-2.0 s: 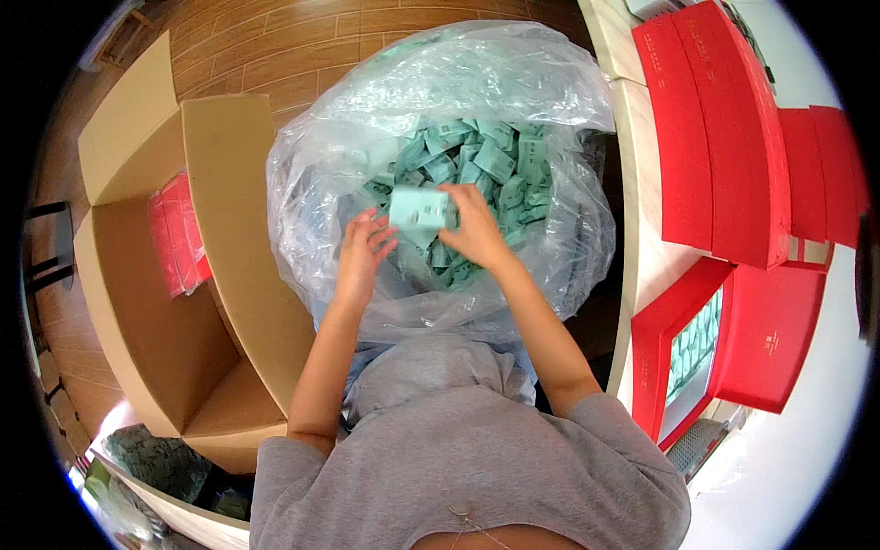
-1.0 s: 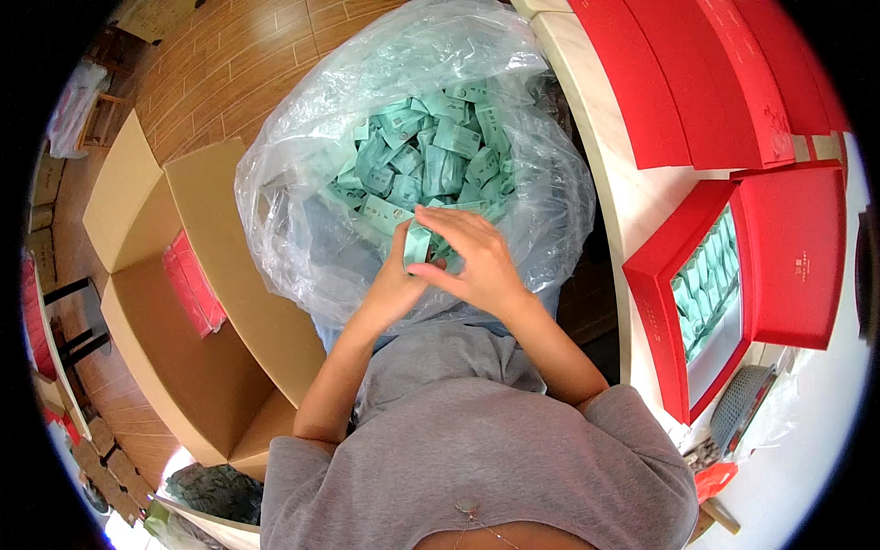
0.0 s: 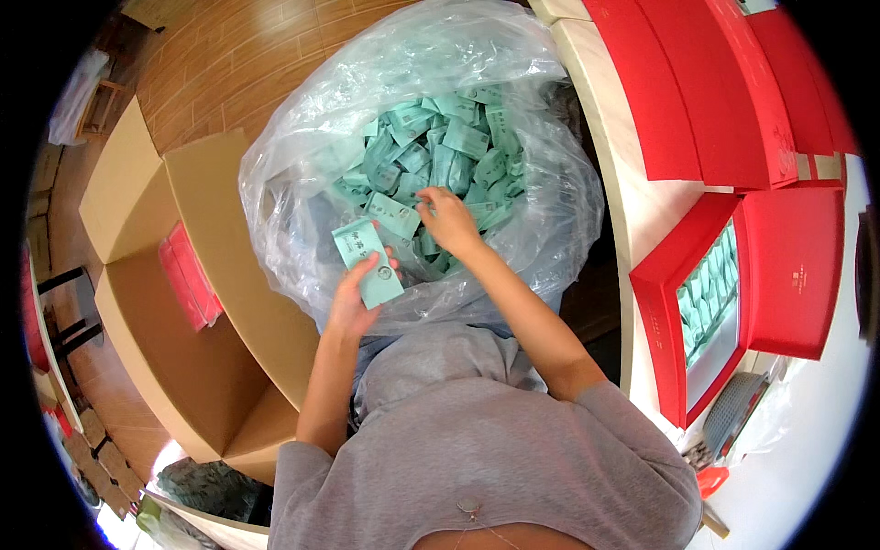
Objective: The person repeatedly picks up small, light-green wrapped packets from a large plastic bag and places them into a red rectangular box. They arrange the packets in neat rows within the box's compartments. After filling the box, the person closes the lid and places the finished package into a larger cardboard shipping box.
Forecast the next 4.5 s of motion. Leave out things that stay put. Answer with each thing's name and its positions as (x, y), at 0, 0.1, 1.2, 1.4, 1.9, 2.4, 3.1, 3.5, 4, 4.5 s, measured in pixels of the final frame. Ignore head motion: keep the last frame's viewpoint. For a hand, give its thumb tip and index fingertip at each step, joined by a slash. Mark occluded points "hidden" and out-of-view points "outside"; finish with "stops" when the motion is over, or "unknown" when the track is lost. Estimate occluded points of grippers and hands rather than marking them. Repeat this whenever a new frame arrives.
bunch of light-green packets: (367, 261) (359, 261) (390, 260) (391, 259) (405, 257) (417, 280) (398, 284) (381, 273) (369, 256) (405, 232)
left hand: (372, 251)/(382, 235) (361, 249)/(368, 235) (380, 226)/(397, 236) (374, 226)/(403, 231) (402, 243)/(427, 231) (406, 279)/(448, 259) (370, 248)/(416, 258) (348, 251)/(409, 230) (346, 232)/(382, 232) (393, 209)/(405, 193)
right hand: (415, 206)/(421, 193) (407, 214)/(416, 199) (473, 222)/(465, 209) (472, 222)/(464, 209) (442, 264)/(447, 211) (429, 255)/(425, 216) (415, 265)/(404, 204) (474, 191)/(472, 167) (435, 219)/(442, 194) (463, 251)/(447, 222)

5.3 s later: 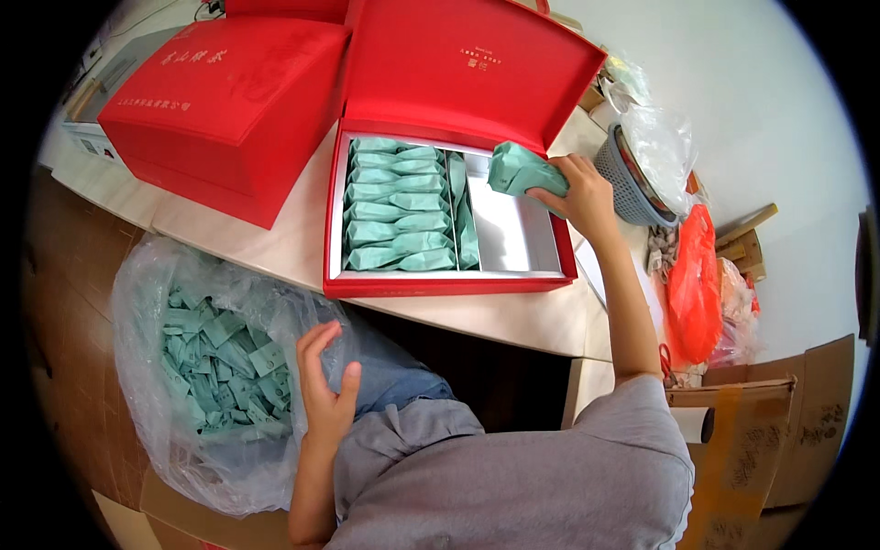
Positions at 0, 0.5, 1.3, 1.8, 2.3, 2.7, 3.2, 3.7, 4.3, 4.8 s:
bunch of light-green packets: (525, 172) (508, 181) (488, 200) stops
bunch of light-green packets: hidden hidden (284, 371) (289, 429) (258, 443) (260, 419) (248, 431) (245, 432) (255, 426) (259, 435)
left hand: (356, 363)/(333, 328) (326, 369)/(322, 351) (277, 426)/(272, 415) (262, 410)/(275, 400) (251, 427)/(245, 423) (241, 412)/(251, 396) (228, 412)/(240, 416) (226, 418)/(232, 423) (271, 412)/(231, 410) (248, 438)/(250, 403)
right hand: (527, 193)/(546, 167) (531, 194)/(545, 153) (282, 361)/(276, 361) (294, 433)/(284, 431) (277, 377)/(268, 374) (248, 377)/(249, 373) (284, 440)/(271, 430) (275, 437)/(271, 433) (249, 427)/(228, 404) (240, 380)/(238, 382)

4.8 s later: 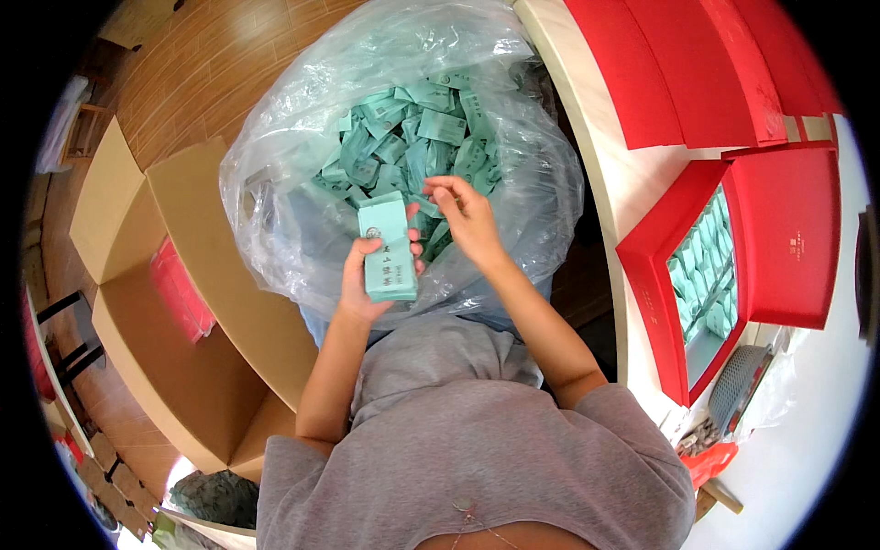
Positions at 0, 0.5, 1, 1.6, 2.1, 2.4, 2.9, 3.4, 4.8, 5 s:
bunch of light-green packets: (388, 247) (367, 248) (372, 281) (358, 299) (354, 257) (377, 247) (359, 258) (366, 256) (712, 338) (711, 320)
left hand: (378, 240)/(409, 213) (355, 239)/(381, 224) (365, 253)/(398, 267) (350, 285)/(373, 269) (344, 239)/(359, 233) (386, 237)/(363, 214) (357, 248)/(365, 234) (352, 232)/(373, 231) (643, 348)/(664, 324) (633, 335)/(649, 315)
right hand: (435, 191)/(423, 186) (397, 248)/(394, 217) (383, 256)/(361, 215) (399, 208)/(409, 205) (409, 207)/(407, 197) (396, 238)/(396, 216) (433, 211)/(431, 185) (432, 219)/(423, 195) (706, 350)/(724, 345) (703, 321)/(734, 319)

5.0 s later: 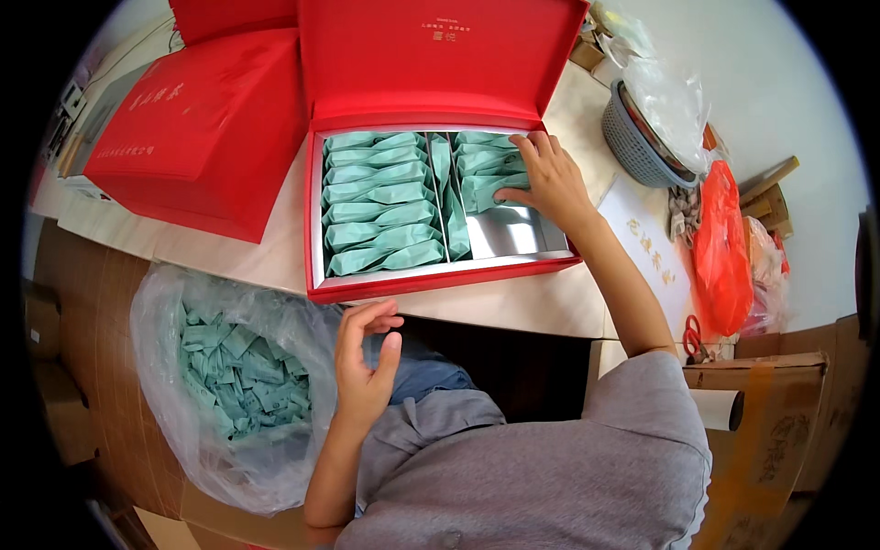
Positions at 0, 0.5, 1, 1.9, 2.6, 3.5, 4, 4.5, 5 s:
bunch of light-green packets: hidden hidden hidden (285, 329) (270, 423) (290, 436) (293, 439) (274, 422) (268, 427)
left hand: (398, 333)/(390, 304) (383, 333)/(385, 315) (379, 339)/(381, 322) (295, 431)/(294, 420) (246, 419)/(253, 405) (274, 421)/(285, 418) (275, 424)/(284, 421) (266, 424)/(248, 416) (277, 420)/(244, 423)
right hand: (503, 190)/(519, 146) (499, 197)/(510, 137) (564, 200)/(575, 144) (297, 350)/(280, 308) (297, 408)/(275, 406) (296, 359)/(290, 340) (296, 345)/(309, 341) (280, 375)/(279, 381) (295, 392)/(306, 409)

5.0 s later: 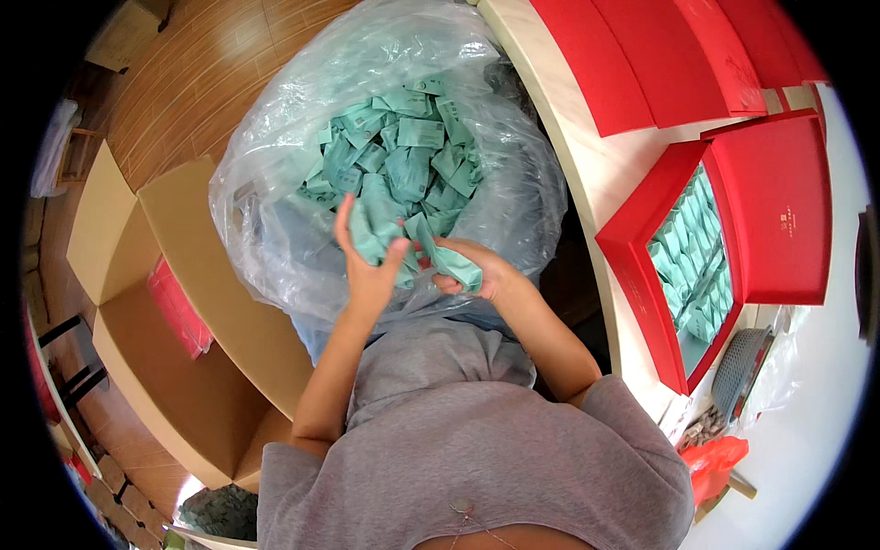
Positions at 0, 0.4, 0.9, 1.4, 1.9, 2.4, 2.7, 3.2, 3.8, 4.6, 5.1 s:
bunch of light-green packets: (381, 231) (379, 243) (382, 235) (367, 236) (388, 209) (365, 227) (499, 236) (695, 350) (718, 337) stops
pair of light-green packets: hidden hidden hidden hidden hidden hidden hidden hidden hidden (419, 187) (374, 209)
left hand: (400, 237)/(351, 198) (377, 218)/(353, 202) (391, 212)/(349, 189) (360, 212)/(330, 195) (333, 211)/(369, 181) (297, 223)/(361, 188) (414, 212)/(477, 179) (525, 248)/(534, 231) (452, 231)/(462, 227) (396, 208)/(403, 206) (391, 218)/(373, 199)
right hand: (433, 233)/(421, 254) (444, 208)/(445, 205) (432, 216)/(411, 203) (426, 239)/(415, 212) (396, 244)/(418, 199) (395, 287)/(427, 212) (493, 280)/(539, 241) (695, 359)/(707, 348) (672, 308)/(678, 313) (423, 199)/(431, 177) (491, 235)/(506, 196)

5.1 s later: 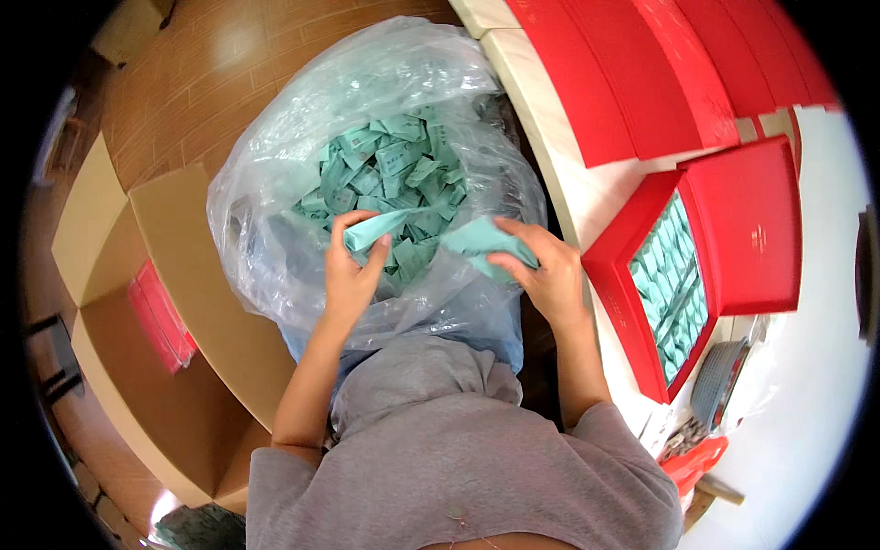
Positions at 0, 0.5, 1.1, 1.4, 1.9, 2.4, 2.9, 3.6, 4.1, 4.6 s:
pair of light-green packets: (377, 228) (522, 288) (652, 327) (677, 349) (654, 364) (638, 352) stops
left hand: (390, 238)/(374, 218) (520, 300)/(512, 274) (659, 340)/(674, 323) (691, 370)/(695, 330) (652, 328)/(682, 326) (669, 324)/(680, 320) (662, 316)/(668, 316) (686, 273)/(691, 270) (686, 253)/(686, 253) (677, 322)/(697, 304)
right hand: (487, 255)/(502, 220) (578, 328)/(620, 271) (706, 364)/(707, 355) (693, 381)/(724, 369) (669, 386)/(681, 374) (661, 384)/(680, 361) (664, 352)/(683, 333) (681, 308)/(700, 296) (683, 307)/(698, 295) (679, 386)/(692, 385)

